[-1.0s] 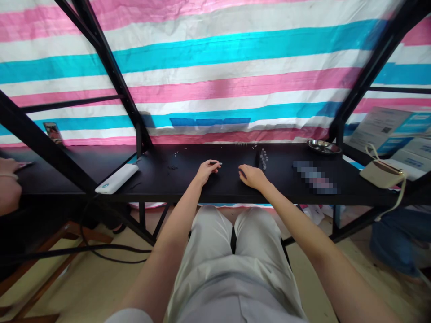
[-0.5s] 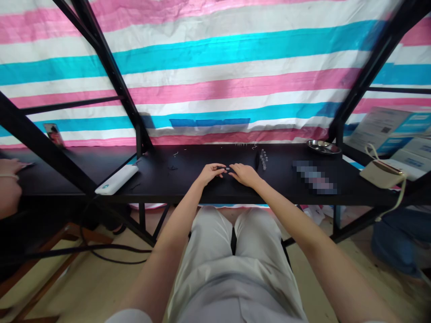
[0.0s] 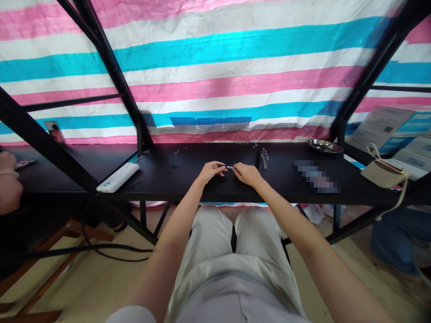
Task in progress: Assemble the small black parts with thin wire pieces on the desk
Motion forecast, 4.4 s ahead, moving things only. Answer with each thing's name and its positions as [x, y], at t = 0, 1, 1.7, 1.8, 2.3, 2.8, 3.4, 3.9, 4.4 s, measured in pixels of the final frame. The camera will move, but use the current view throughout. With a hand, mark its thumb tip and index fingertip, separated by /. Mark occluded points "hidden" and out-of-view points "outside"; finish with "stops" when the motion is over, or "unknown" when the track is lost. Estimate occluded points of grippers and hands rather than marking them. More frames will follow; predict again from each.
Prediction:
left hand: [226, 168]/[225, 165] [227, 166]/[223, 166] [259, 168]/[257, 168] [260, 168]/[257, 167] [260, 170]/[256, 168] [252, 172]/[250, 165] [254, 173]/[259, 162] [253, 171]/[253, 171] [251, 166]/[253, 165]
right hand: [234, 170]/[234, 169] [249, 167]/[248, 165] [265, 169]/[267, 171] [265, 169]/[267, 171] [265, 170]/[268, 169] [265, 170]/[270, 170] [265, 170]/[269, 171] [265, 169]/[268, 171] [263, 170]/[264, 170]

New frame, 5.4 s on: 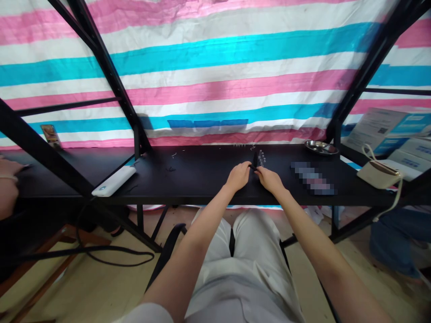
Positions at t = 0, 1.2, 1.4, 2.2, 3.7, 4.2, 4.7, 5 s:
small black cylindrical part: hidden [231, 163] [232, 162] [192, 159] stops
thin black wire piece: hidden hidden hidden hidden hidden [254, 159] [235, 163] [224, 162]
left hand: [249, 168]/[251, 165] [236, 162]/[235, 167] [237, 165]/[236, 166] [195, 163]/[192, 164] [247, 173]/[256, 160] [252, 170]/[256, 164] [236, 166]/[236, 164] [225, 164]/[225, 162]
right hand: [256, 173]/[255, 172] [236, 167]/[235, 166] [237, 168]/[235, 165] [236, 169]/[233, 167] [265, 165]/[269, 158] [263, 164]/[266, 162] [263, 164]/[265, 162] [262, 162]/[262, 161]

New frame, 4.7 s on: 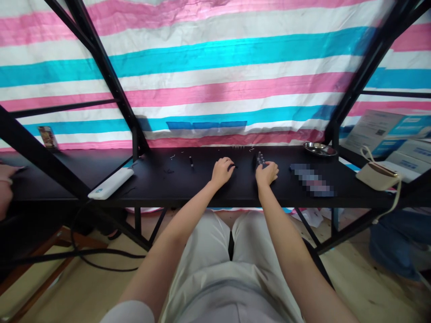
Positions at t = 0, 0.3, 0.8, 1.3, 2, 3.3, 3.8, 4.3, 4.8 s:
small black cylindrical part: [263, 165] [262, 165] [235, 165] [233, 167] [234, 173] [231, 171] [203, 161] [195, 160] [195, 161]
thin black wire piece: [234, 165] [223, 164] [226, 163] [228, 164] [229, 173] hidden hidden hidden hidden
left hand: [235, 167]/[235, 166] [224, 165]/[224, 164] [222, 163]/[222, 162] [224, 165]/[225, 163] [231, 174]/[233, 173] [232, 176]/[233, 175] [207, 162]/[206, 163] [197, 166]/[196, 166] [198, 165]/[196, 166]
right hand: [262, 166]/[264, 163] [261, 164]/[261, 163] [237, 168]/[234, 165] [237, 169]/[234, 167] [234, 176]/[233, 165] [231, 172]/[234, 176] [232, 172]/[231, 173] [233, 174]/[231, 176] [239, 168]/[237, 170]

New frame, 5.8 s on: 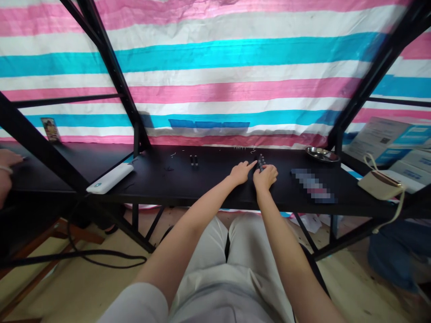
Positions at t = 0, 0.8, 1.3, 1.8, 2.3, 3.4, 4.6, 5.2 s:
small black cylindrical part: hidden hidden [250, 160] [236, 167] [234, 167] [235, 173] [209, 160] [201, 160]
thin black wire piece: hidden [229, 163] [224, 163] [229, 166] [228, 167] [231, 173] hidden hidden
left hand: [247, 172]/[256, 162] [226, 166]/[228, 165] [219, 166]/[221, 164] [223, 169]/[226, 167] [222, 169]/[225, 167] [230, 173]/[230, 172] [213, 163]/[211, 163] [203, 163]/[201, 163]
right hand: [259, 171]/[262, 167] [255, 175]/[257, 170] [249, 168]/[246, 166] [240, 168]/[239, 166] [239, 168]/[238, 166] [235, 170]/[236, 178] [237, 168]/[238, 174] [239, 168]/[241, 173]

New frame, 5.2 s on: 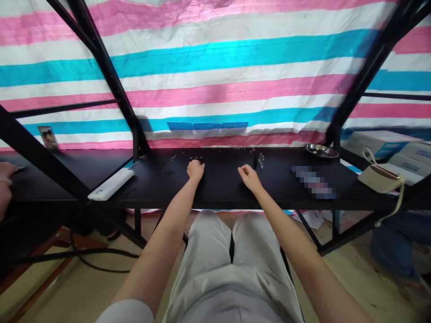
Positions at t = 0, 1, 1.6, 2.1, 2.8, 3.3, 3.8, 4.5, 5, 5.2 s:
small black cylindrical part: hidden hidden hidden hidden [249, 164] [243, 173] [242, 176] [239, 172] stops
thin black wire piece: hidden hidden [250, 164] [224, 165] [222, 164] [225, 168] [226, 169] [228, 169] [231, 172] [233, 174]
left hand: [204, 164]/[202, 165] [249, 171]/[256, 156] [247, 166]/[249, 166] [220, 167]/[221, 164] [218, 167]/[219, 164] [222, 170]/[223, 167] [221, 170]/[222, 167] [223, 171]/[224, 168] [228, 174]/[229, 171] [230, 175]/[231, 173]
right hand: [240, 168]/[242, 172] [254, 174]/[257, 171] [254, 173]/[258, 170] [253, 171]/[259, 167] [251, 172]/[248, 171] [241, 174]/[239, 173] [240, 177]/[237, 175] [241, 173]/[242, 174] stops

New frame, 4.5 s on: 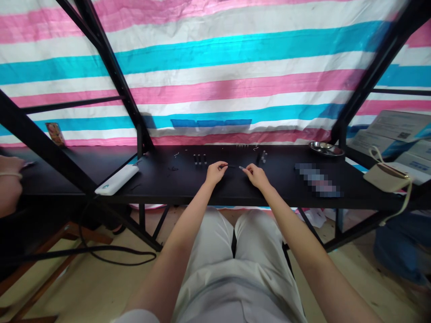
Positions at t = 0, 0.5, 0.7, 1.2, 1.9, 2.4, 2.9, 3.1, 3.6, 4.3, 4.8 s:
small black cylindrical part: [242, 169] [241, 170] [242, 171] [243, 173] [241, 165] [224, 161] [210, 158] stops
left hand: [226, 167]/[227, 165] [232, 170]/[232, 168] [234, 171]/[234, 170] [240, 174]/[240, 172] [246, 168]/[243, 167] [227, 165]/[226, 164] [213, 163]/[211, 164] [213, 163]/[210, 163] [214, 165]/[210, 164] [226, 172]/[223, 175] [227, 173]/[224, 175]
right hand: [244, 170]/[245, 171] [243, 171]/[244, 172] [243, 169]/[245, 172] [246, 166]/[245, 171] [244, 168]/[246, 167] [244, 169]/[245, 169] [242, 172]/[242, 173] [242, 172]/[242, 174] [243, 171]/[243, 172] [263, 155]/[267, 155] [261, 157]/[258, 155]

